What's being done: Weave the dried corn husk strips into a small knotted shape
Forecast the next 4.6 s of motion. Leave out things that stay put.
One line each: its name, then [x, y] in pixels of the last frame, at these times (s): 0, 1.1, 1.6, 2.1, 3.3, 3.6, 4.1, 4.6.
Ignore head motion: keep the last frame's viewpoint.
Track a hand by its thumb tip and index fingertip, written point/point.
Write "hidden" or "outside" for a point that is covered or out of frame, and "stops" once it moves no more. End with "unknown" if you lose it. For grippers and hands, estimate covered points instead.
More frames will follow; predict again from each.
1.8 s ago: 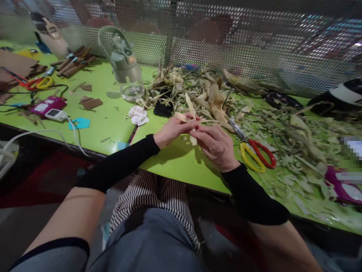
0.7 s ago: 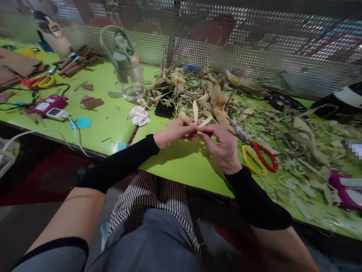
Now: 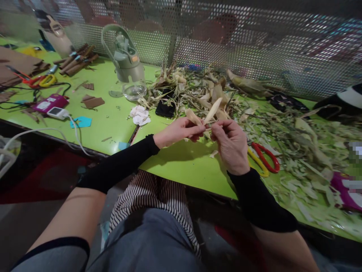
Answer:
woven corn husk strips: [204, 123] [205, 122] [206, 125] [205, 135] [204, 137] [206, 147] [209, 150] [202, 143]
left hand: [209, 127]/[204, 131] [205, 132]/[205, 129] [206, 131]/[203, 130] [202, 140]/[201, 138] [204, 143]/[206, 142] [205, 148]/[205, 148] [210, 152]/[211, 151] [201, 141]/[202, 141]
right hand: [210, 123]/[211, 126] [203, 131]/[198, 129] [204, 127]/[208, 130] [212, 123]/[202, 122] [205, 129]/[200, 124] [208, 134]/[200, 134] [212, 137]/[204, 132] [202, 138]/[198, 140]

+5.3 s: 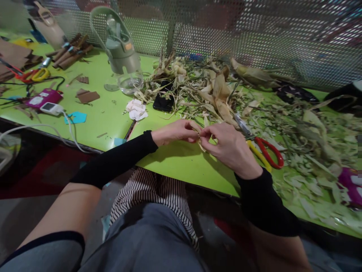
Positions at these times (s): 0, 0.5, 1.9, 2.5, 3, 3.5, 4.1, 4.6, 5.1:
woven corn husk strips: [201, 135] [205, 136] [206, 120] [206, 121] [204, 130] [210, 129] [207, 124] [204, 119] [206, 128]
left hand: [199, 139]/[203, 139] [203, 137]/[203, 134] [207, 125]/[205, 113] [201, 127]/[199, 118] [198, 137]/[197, 135] [208, 143]/[204, 141] [213, 127]/[210, 127] [209, 120]/[203, 124] [215, 127]/[202, 136]
right hand: [202, 135]/[201, 140] [204, 134]/[205, 135] [205, 124]/[208, 125] [210, 118]/[209, 122] [202, 125]/[207, 131] [223, 113]/[223, 123] [212, 118]/[211, 122] [201, 123]/[208, 140] [208, 121]/[203, 130]

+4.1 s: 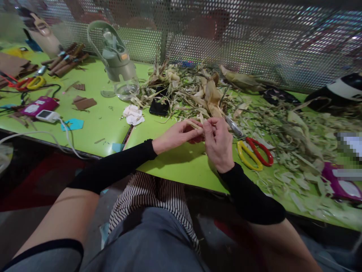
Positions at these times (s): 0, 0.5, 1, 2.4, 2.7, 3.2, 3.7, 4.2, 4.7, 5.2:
woven corn husk strips: [201, 127] [198, 122] [200, 131] [201, 122] [201, 126] [197, 120] [196, 125] [198, 131] [199, 136] [199, 133]
left hand: [206, 129]/[203, 129] [202, 123]/[197, 127] [208, 130]/[197, 138] [202, 126]/[206, 128] [198, 129]/[200, 133] [201, 125]/[201, 124] [202, 124]/[193, 128] [201, 132]/[204, 132] [205, 137]/[204, 143] [203, 135]/[204, 135]
right hand: [205, 121]/[204, 124] [195, 126]/[203, 142] [202, 124]/[197, 132] [199, 126]/[200, 141] [192, 136]/[205, 150] [201, 123]/[202, 132] [207, 129]/[215, 145] [199, 124]/[197, 130] [198, 125]/[203, 130] [196, 128]/[196, 121]

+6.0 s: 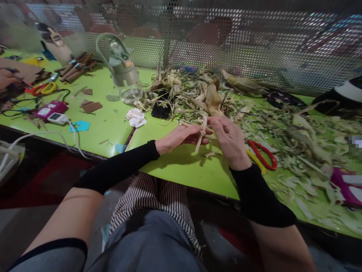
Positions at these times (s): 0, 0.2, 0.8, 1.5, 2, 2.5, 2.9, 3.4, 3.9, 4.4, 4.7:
woven corn husk strips: [203, 131] [204, 132] [203, 131] [201, 124] [197, 127] [203, 136] [207, 144] [207, 142] [207, 140] [201, 131] [196, 124]
left hand: [203, 127]/[209, 133] [209, 126]/[209, 136] [205, 132]/[201, 129] [203, 128]/[200, 124] [201, 131]/[201, 131] [205, 141]/[206, 140] [208, 143]/[211, 147] [195, 152]/[207, 155] [210, 140]/[213, 136] [202, 131]/[204, 131] [196, 123]/[199, 124]
right hand: [211, 118]/[204, 123] [205, 121]/[204, 126] [203, 123]/[202, 123] [202, 128]/[202, 130] [199, 127]/[205, 139] unknown

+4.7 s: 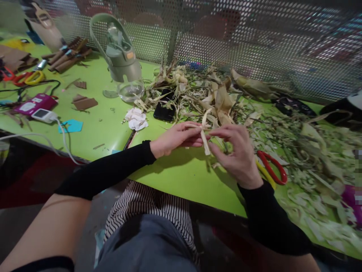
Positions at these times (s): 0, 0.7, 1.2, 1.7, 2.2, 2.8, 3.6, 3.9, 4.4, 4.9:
woven corn husk strips: [203, 131] [204, 134] [204, 128] [200, 135] [202, 135] [205, 135] [201, 142] [203, 140] stops
left hand: [204, 129]/[206, 131] [204, 137]/[203, 133] [205, 132]/[201, 126] [212, 142]/[203, 135] [209, 140]/[203, 135] [215, 141]/[202, 137] [214, 143]/[203, 141] [209, 144]/[204, 142] [206, 142]/[205, 140] [216, 145]/[210, 142]
right hand: [208, 140]/[208, 134] [206, 133]/[209, 138] [204, 138]/[202, 139] [203, 142]/[198, 141] [202, 142]/[197, 140] [209, 136]/[206, 141] [206, 144]/[197, 140] [208, 141]/[199, 134] [206, 139]/[201, 135] [204, 141]/[203, 144]

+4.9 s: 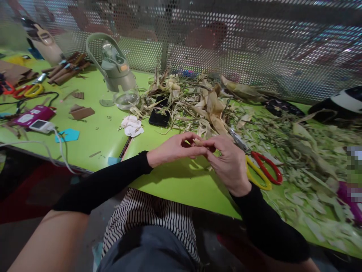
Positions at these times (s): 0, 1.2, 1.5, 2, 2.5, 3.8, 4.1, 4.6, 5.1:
woven corn husk strips: [198, 142] [193, 139] [198, 145] [199, 147] [194, 147] [196, 148] [196, 146] [197, 151] [200, 151]
left hand: [208, 148]/[203, 145] [209, 141]/[196, 144] [206, 141]/[195, 145] [203, 148]/[196, 144] [196, 144]/[192, 143] [198, 147]/[193, 142] [198, 145]/[192, 142] [203, 147]/[195, 146] [201, 151]/[199, 150]
right hand: [197, 145]/[197, 147] [199, 142]/[192, 139] [201, 144]/[192, 140] [200, 144]/[195, 144] [196, 147]/[193, 147] [199, 148]/[199, 153] [201, 146]/[196, 148] [199, 148]/[199, 153] [200, 146]/[204, 147]

